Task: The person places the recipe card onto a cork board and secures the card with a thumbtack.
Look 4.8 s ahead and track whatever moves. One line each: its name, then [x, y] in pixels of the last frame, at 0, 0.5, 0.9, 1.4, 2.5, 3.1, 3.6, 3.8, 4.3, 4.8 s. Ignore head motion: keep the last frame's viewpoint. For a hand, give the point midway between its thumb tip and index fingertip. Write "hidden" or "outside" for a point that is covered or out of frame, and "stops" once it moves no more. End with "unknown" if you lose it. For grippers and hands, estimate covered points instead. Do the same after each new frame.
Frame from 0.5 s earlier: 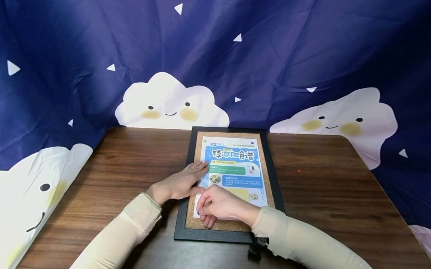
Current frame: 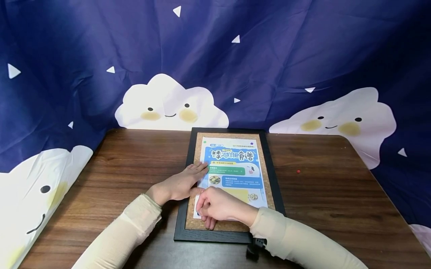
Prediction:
right hand: [204, 213] [204, 211] [207, 210] [223, 205] [274, 186] [298, 173] [307, 170] [306, 170] stops

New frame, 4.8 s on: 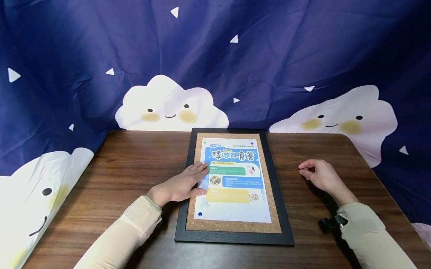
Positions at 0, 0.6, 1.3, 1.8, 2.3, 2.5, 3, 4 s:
red thumbtack: [300, 170] [297, 171] [292, 180] [289, 187] [282, 194] [279, 197] [274, 206] [264, 217]
right hand: [304, 170] [303, 172] [299, 179] [294, 187] [288, 194] [285, 196] [280, 206] [268, 219]

